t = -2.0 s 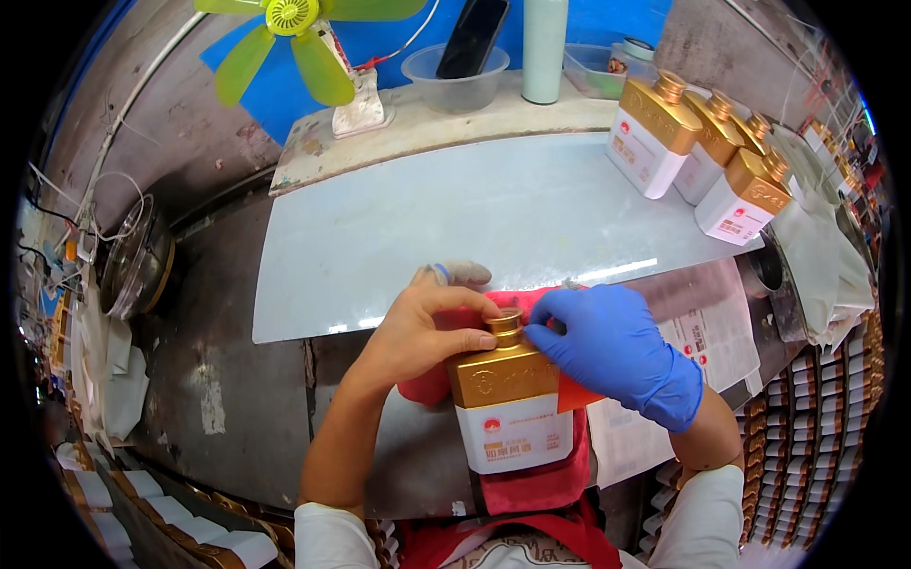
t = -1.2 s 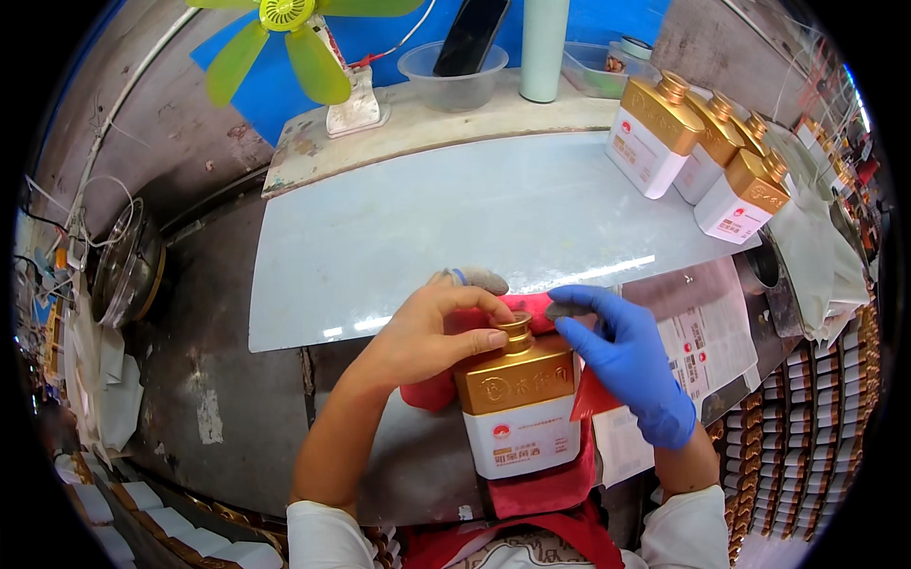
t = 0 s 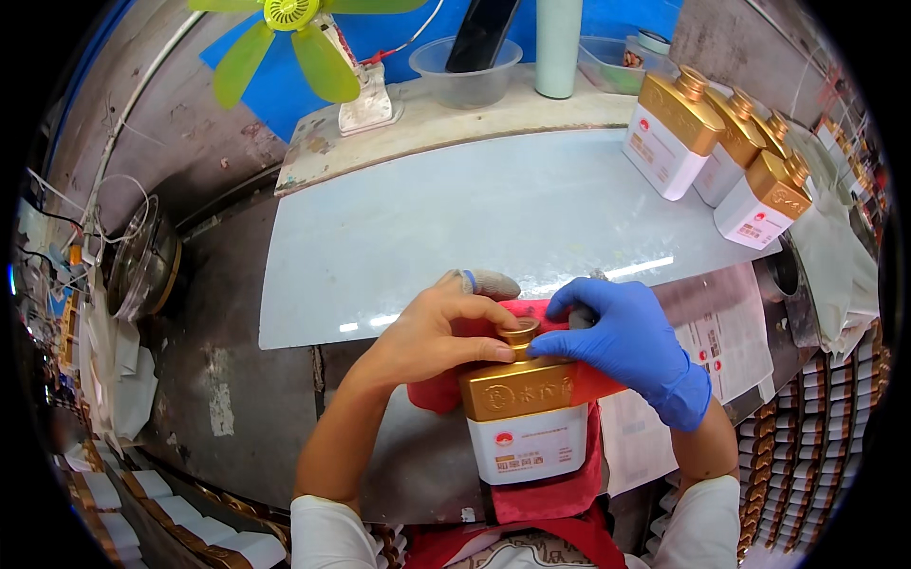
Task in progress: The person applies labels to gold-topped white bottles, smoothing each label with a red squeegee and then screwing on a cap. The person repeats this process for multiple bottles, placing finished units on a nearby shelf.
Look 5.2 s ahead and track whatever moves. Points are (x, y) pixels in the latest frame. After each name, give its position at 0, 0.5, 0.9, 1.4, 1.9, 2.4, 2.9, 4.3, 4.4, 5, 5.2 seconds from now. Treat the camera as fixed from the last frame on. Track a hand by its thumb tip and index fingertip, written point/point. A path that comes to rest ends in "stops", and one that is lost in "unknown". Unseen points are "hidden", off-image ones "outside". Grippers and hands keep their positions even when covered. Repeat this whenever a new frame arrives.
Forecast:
gold-topped white bottle: (527, 411) (524, 408) (524, 409) (527, 412) (510, 417) (523, 414) (510, 427) (552, 411) (538, 426) (548, 413) (558, 416)
red squeegee: (595, 384) (606, 377) (602, 380) (621, 383) (614, 406) (606, 429) hidden hidden hidden hidden hidden
left hand: (508, 356)/(513, 328) (507, 358)/(512, 330) (511, 357)/(516, 330) (507, 359)/(518, 327) (508, 355)/(518, 325) (510, 351)/(520, 322) (522, 492)/(491, 403) (527, 425)/(507, 390) (524, 429)/(503, 389) (520, 443)/(509, 349) (524, 442)/(498, 361)
right hand: (538, 345)/(560, 320) (543, 346)/(561, 318) (539, 349)/(561, 319) (570, 326)/(574, 309) (553, 411)/(541, 340) (575, 346)/(557, 291) (557, 401)/(490, 365) (601, 385)/(598, 336) (594, 388)/(590, 341) (601, 392)/(598, 342) (605, 354)/(591, 313)

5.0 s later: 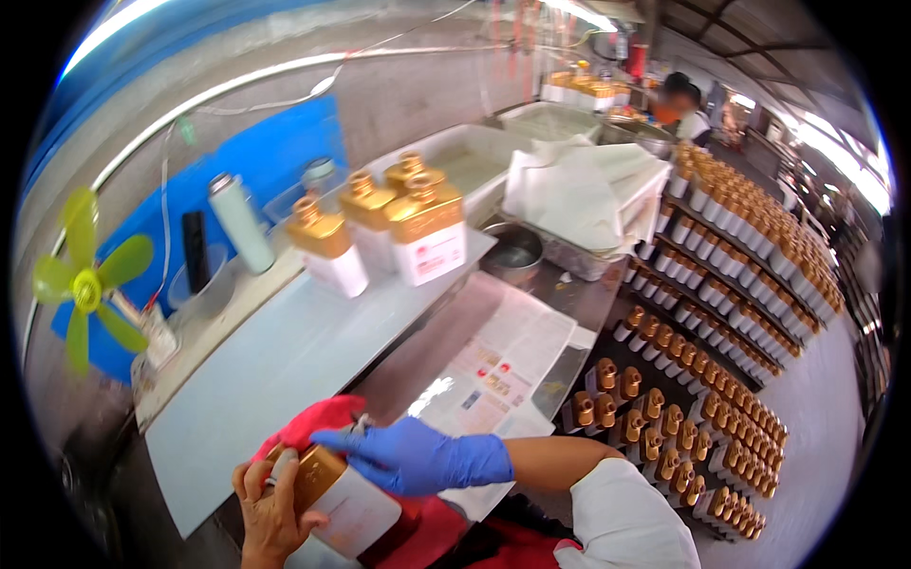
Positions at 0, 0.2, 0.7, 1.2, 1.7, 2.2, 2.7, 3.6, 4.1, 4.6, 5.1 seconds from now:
gold-topped white bottle: (336, 491) (339, 488) (341, 495) (355, 447) (386, 272) (355, 298) stops
gold-topped white bottle: hidden hidden hidden hidden hidden hidden hidden outside (336, 494) stops
red squeegee: hidden hidden (359, 440) (431, 423) (441, 247) (392, 480) outside (476, 545) (517, 499) (545, 462) (495, 400)
clear printed label with barcode: (477, 414) (477, 414) (477, 414) (477, 414) (477, 414) (477, 414) (477, 414) (477, 414) (477, 414) (492, 413) (428, 388)
left hand: (338, 519)/(293, 464) (332, 516)/(288, 474) (312, 495)/(287, 474) outside/(257, 517) (306, 546)/(289, 529) outside unknown
right hand: (356, 461)/(318, 432) (329, 437)/(303, 418) (298, 458)/(302, 451) (352, 405)/(359, 384) (386, 222)/(388, 216) (329, 472)/(320, 472) outside (415, 548)/(368, 517) (414, 500)/(399, 472) (533, 425)/(507, 408) (467, 376)/(435, 375)

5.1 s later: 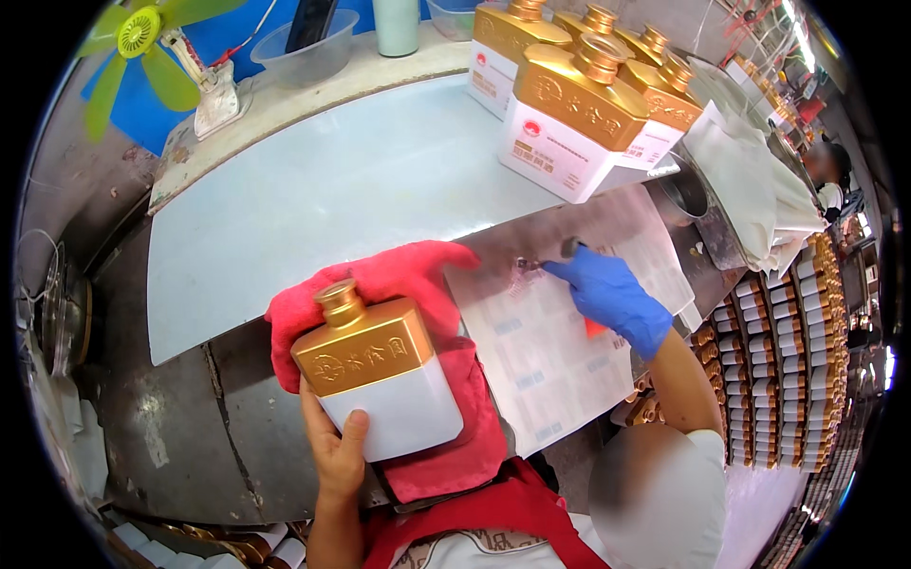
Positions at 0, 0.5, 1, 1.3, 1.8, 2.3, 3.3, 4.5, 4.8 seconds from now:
red squeegee: (594, 326) (575, 318) (563, 299) (565, 294) (568, 292) (556, 307) (574, 481) (557, 472) (573, 359)
clear printed label with barcode: (528, 272) (531, 272) (518, 262) (524, 268) (520, 273) (513, 310) (474, 467) (470, 472) (512, 345)
left hand: (357, 410)/(314, 362) (363, 407)/(317, 358) (368, 404)/(319, 352) (372, 400)/(321, 347) unknown
right hand: (579, 283)/(545, 263) (549, 273)/(539, 250) (527, 262)/(525, 254) (530, 262)/(528, 252) (531, 259)/(533, 254) (514, 279)/(511, 274) (515, 451)/(491, 399) (503, 421)/(504, 410) (529, 313)/(536, 312)

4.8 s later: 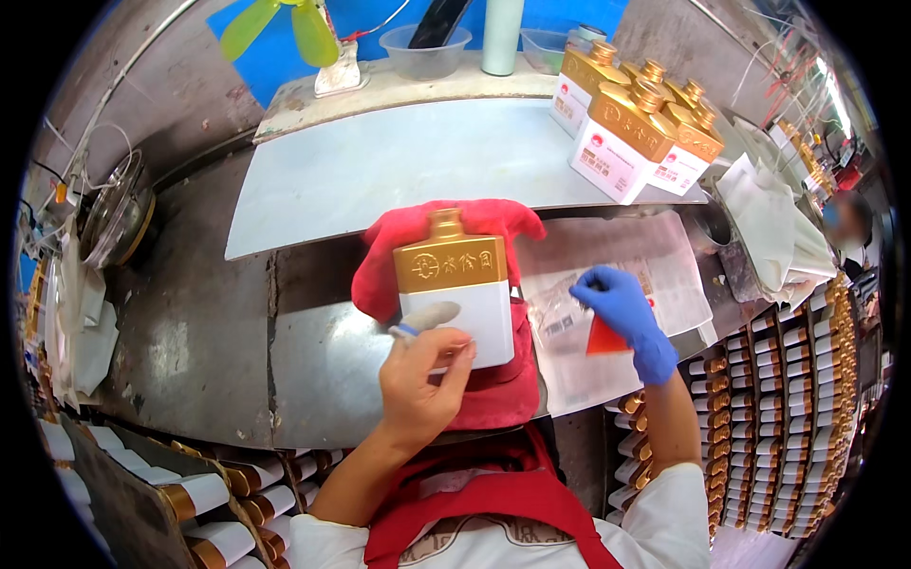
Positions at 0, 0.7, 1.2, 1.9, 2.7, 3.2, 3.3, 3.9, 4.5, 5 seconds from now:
red squeegee: (605, 337) (607, 269) (599, 278) (593, 255) (565, 409) (529, 351) (535, 371) (519, 375) (502, 378) (507, 378)
clear printed label with barcode: (558, 310) (564, 258) (559, 256) (558, 252) (491, 380) (472, 327) (470, 328) stops
left hand: (466, 351)/(463, 339) (384, 342)/(379, 334) (379, 337)/(374, 330) (383, 334)/(379, 326) (411, 350)/(397, 303) (443, 327)/(403, 279) (440, 323)/(403, 276) (444, 319)/(394, 265) (428, 312)/(392, 264) (448, 322)/(393, 269)
right hand: (574, 290)/(579, 293) (569, 252)/(580, 208) (563, 267)/(568, 217) (562, 229)/(566, 210) (526, 343)/(531, 336) (520, 300)/(532, 276) (515, 315)/(537, 277) (482, 339)/(511, 287) (475, 325)/(507, 279) (483, 324)/(507, 280)

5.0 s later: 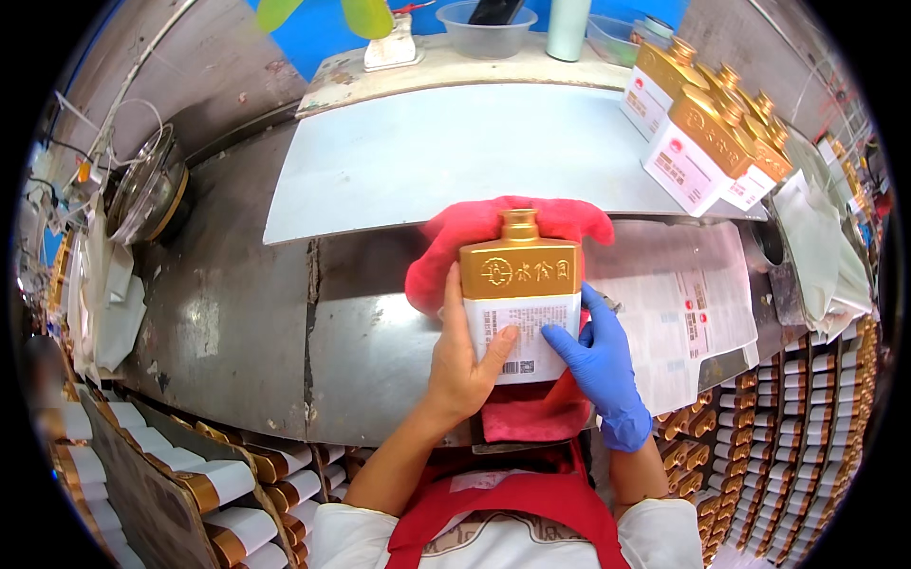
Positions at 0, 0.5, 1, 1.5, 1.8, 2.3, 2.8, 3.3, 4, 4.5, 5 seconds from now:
red squeegee: (562, 390) (566, 390) (564, 388) (581, 393) (568, 395) (561, 383) (563, 383) (586, 378) (567, 380) (572, 398) (562, 381)
left hand: (510, 330)/(452, 267) (516, 328)/(459, 266) (510, 317)/(463, 265) (479, 323)/(445, 268) (492, 335)/(453, 269) (522, 324)/(454, 253) (523, 315)/(457, 251) (461, 300)/(440, 258) (521, 307)/(468, 250) (511, 316)/(461, 253) (502, 316)/(459, 255)
right hand: (544, 332)/(570, 285) (547, 332)/(570, 287) (549, 325)/(570, 285) (564, 328)/(579, 292) (549, 338)/(576, 293) (538, 326)/(573, 272) (540, 321)/(567, 274) (585, 303)/(582, 279) (548, 312)/(567, 268) (551, 335)/(564, 294) (544, 316)/(569, 267)

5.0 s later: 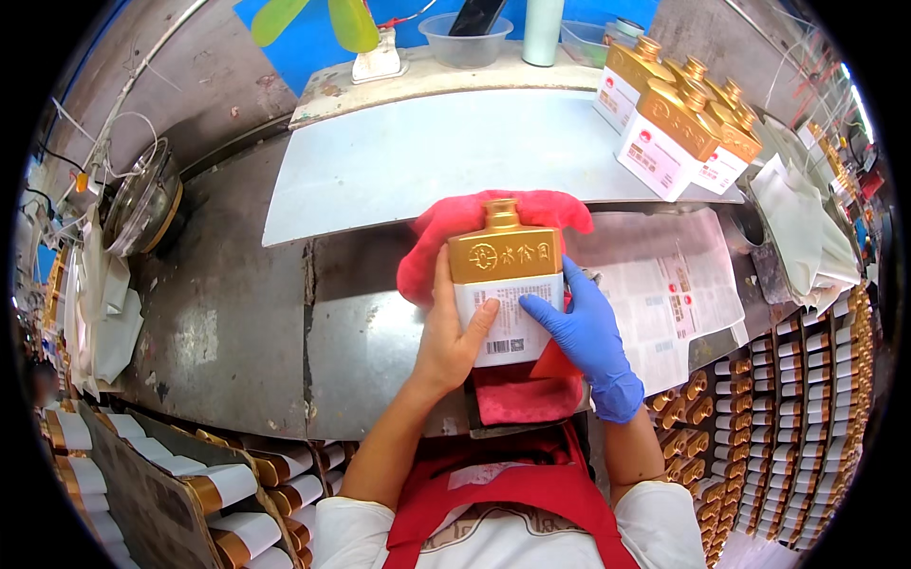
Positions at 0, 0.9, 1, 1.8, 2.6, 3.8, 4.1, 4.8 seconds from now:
gold-topped white bottle: (507, 286) (505, 283) (508, 282) (508, 288) (511, 286) (511, 287) (514, 288) (533, 295)
red squeegee: (552, 363) (549, 322) (512, 321) (528, 359) (476, 374) (517, 263) (541, 366) (605, 309)
clear printed label with barcode: (512, 319) (506, 322) (486, 326) (517, 320) (523, 321) (515, 322) (528, 320) hidden
left hand: (491, 301)/(448, 248) (481, 308)/(442, 257) (480, 308)/(441, 258) (459, 323)/(436, 272) (436, 351)/(419, 302) (511, 352)/(482, 309) (505, 354)/(477, 315) (501, 363)/(519, 312)
right hand: (530, 300)/(552, 256) (553, 314)/(568, 274) (540, 313)/(555, 275) (539, 377)/(535, 375) (495, 389)/(467, 379) (526, 294)/(516, 277) (532, 365)/(532, 342) (577, 248)/(563, 232)

